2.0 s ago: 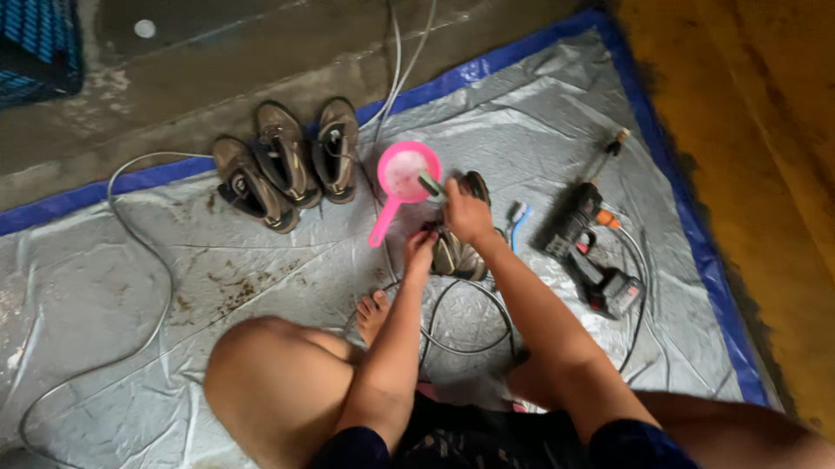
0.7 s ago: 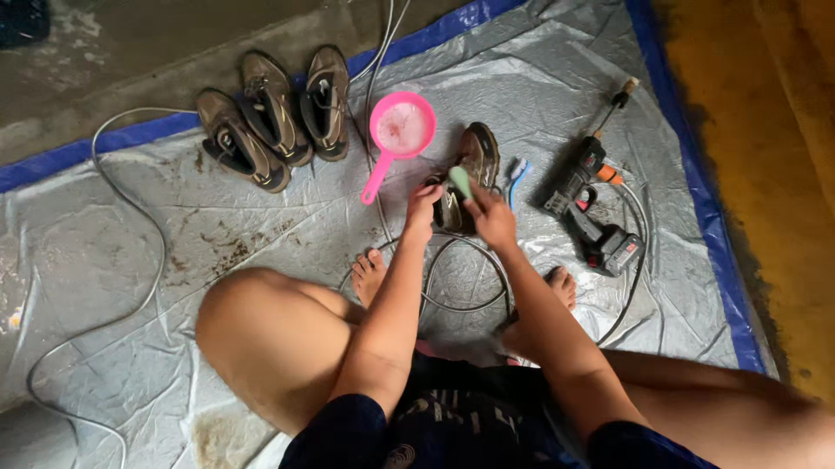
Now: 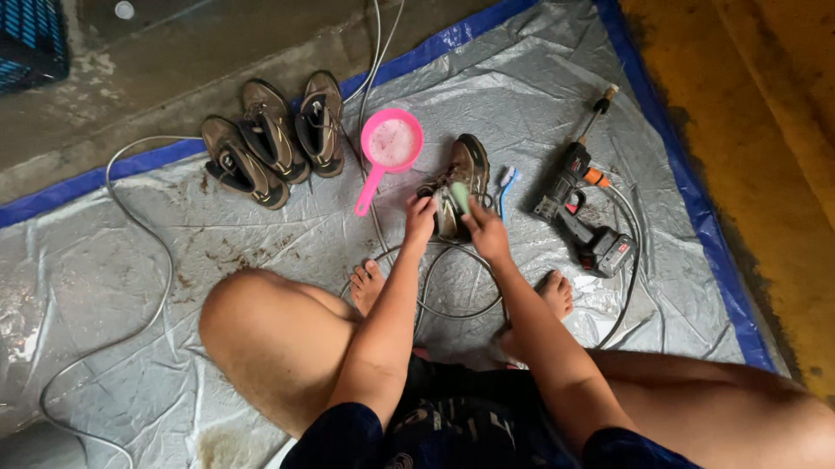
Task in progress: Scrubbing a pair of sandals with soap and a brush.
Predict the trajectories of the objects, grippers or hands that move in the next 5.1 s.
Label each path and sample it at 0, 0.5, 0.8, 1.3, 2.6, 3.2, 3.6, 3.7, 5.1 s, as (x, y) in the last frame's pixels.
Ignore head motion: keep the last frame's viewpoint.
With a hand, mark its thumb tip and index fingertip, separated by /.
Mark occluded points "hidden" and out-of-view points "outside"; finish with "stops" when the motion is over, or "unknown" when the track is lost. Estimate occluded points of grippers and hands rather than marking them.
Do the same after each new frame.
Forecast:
green scrub brush: (461, 197) (471, 205) (468, 209) (453, 221) (480, 224) (466, 203) (467, 194) (483, 186) (479, 170)
left hand: (439, 189)/(438, 191) (444, 188)/(442, 196) (451, 184)/(451, 197) (447, 188)/(449, 199) (446, 193)/(452, 206) (455, 200)/(439, 200) (458, 202)/(447, 202) (458, 202)/(446, 198) (456, 204)/(437, 189)
right hand: (457, 213)/(463, 191) (463, 223)/(476, 197) (456, 231)/(469, 203) (447, 255)/(455, 222) (461, 245)/(486, 215) (461, 233)/(463, 201) (467, 224)/(467, 194) (478, 216)/(481, 185) (484, 193)/(469, 170)

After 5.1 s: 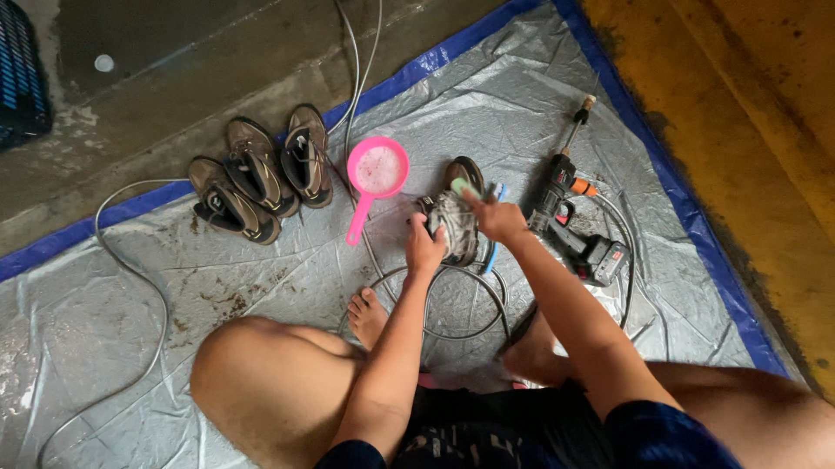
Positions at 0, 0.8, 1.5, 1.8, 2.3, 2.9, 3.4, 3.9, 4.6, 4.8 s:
green scrub brush: (466, 191) (468, 199) (451, 230) (447, 236) (457, 201) (466, 189) (472, 182) (481, 188) stops
brown hiking shoe: (457, 212) (450, 218) (441, 212) stops
left hand: (447, 227)/(427, 214) (438, 225)/(416, 198) (423, 222)/(403, 200) (435, 224)/(402, 200) (427, 232)/(408, 193) (426, 241)/(418, 196) (432, 241)/(423, 196) (430, 237)/(417, 192) stops
right hand: (473, 214)/(456, 192) (473, 229)/(457, 202) (479, 247)/(444, 240) (475, 247)/(437, 243) (476, 227)/(446, 210) (476, 213)/(490, 220) (485, 204)/(460, 181) (489, 211)/(471, 185) (474, 216)/(474, 182) (469, 224)/(472, 187)

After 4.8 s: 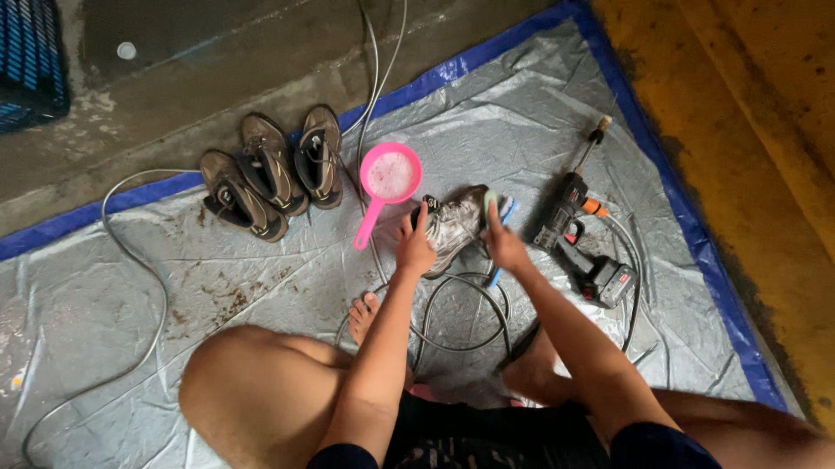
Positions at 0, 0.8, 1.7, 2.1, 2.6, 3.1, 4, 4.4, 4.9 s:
green scrub brush: (491, 206) (469, 216) (478, 187) (479, 197) (464, 202) (476, 195) (462, 224) (496, 197) (495, 186)
right hand: (479, 237)/(485, 201) (477, 249)/(464, 217) (483, 217)/(485, 206) (485, 221)/(486, 212) (473, 233)/(479, 237) (488, 222)/(486, 211) (468, 261)/(457, 231) (485, 225)/(495, 206) (480, 204)/(492, 180)

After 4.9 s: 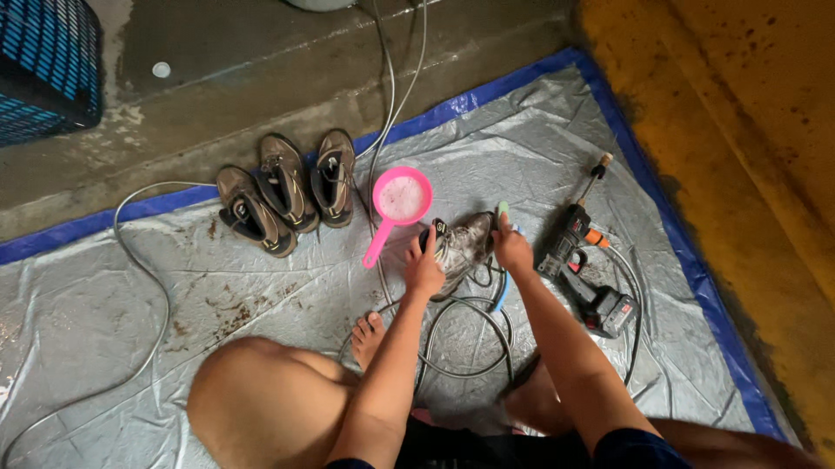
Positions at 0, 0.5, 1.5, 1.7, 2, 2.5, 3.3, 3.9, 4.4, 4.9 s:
green scrub brush: (502, 212) (499, 216) (489, 252) (498, 227) (499, 239) (494, 221) (483, 255) (493, 250) (475, 253) (457, 241)
right hand: (488, 229)/(499, 207) (486, 232)/(499, 210) (476, 286)/(487, 256) (481, 252)/(495, 228) (479, 269)/(497, 240) (477, 248)/(494, 217) (465, 285)/(477, 255) (476, 280)/(491, 247) (471, 290)/(472, 260) (449, 273)/(449, 243)

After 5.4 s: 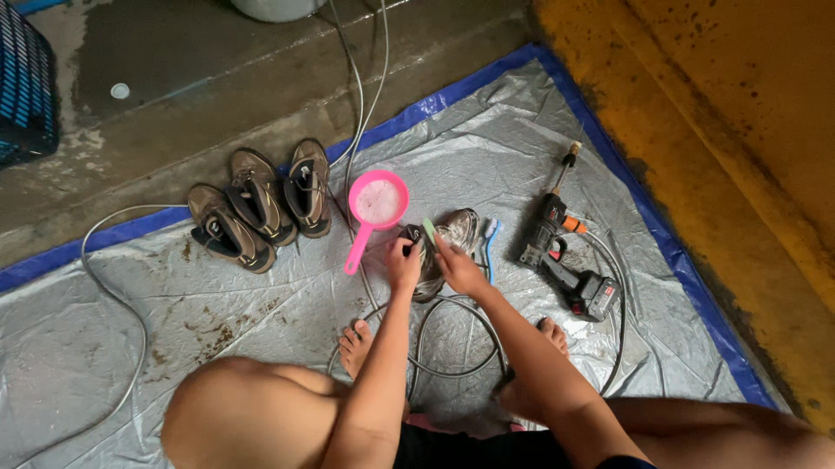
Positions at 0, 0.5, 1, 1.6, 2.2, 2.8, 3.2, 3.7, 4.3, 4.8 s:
green scrub brush: (431, 232) (447, 251) (448, 243) (442, 248) (436, 228) (458, 233) (473, 236) (474, 223) (472, 210) (467, 213)
left hand: (420, 240)/(414, 239) (433, 235)/(432, 242) (437, 230)/(440, 237) (432, 233)/(439, 239) (440, 243)/(437, 245) (460, 259)/(438, 253) (437, 269)/(428, 237) (438, 263)/(420, 231) (438, 274)/(392, 261) (437, 272)/(393, 260)
right hand: (428, 258)/(426, 230) (449, 282)/(442, 256) (443, 272)/(442, 243) (436, 276)/(440, 250) (433, 249)/(431, 231) (455, 253)/(455, 236) (465, 258)/(471, 239) (469, 248)/(468, 232) (473, 231)/(471, 212) (471, 236)/(473, 228)

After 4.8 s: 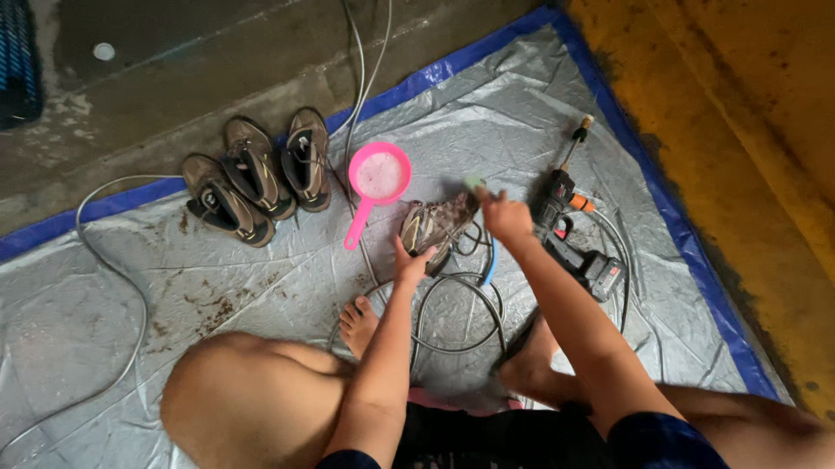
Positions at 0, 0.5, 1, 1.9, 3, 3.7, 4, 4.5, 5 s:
green scrub brush: (476, 186) (438, 232) (441, 234) (448, 228) (405, 243) (412, 264) (418, 268) (425, 274) (435, 264)
left hand: (443, 246)/(398, 234) (441, 247)/(396, 236) (438, 246)/(395, 232) (411, 241)/(398, 231) (432, 259)/(413, 245) (389, 243)/(399, 243) (400, 241)/(409, 246) (419, 241)/(408, 247) (420, 240)/(415, 248)
right hand: (480, 211)/(482, 202) (449, 261)/(436, 240) (451, 265)/(435, 244) (457, 263)/(452, 253) (419, 269)/(410, 259) (430, 283)/(413, 278) (433, 286)/(418, 278) (441, 295)/(421, 283) (450, 289)/(437, 276)

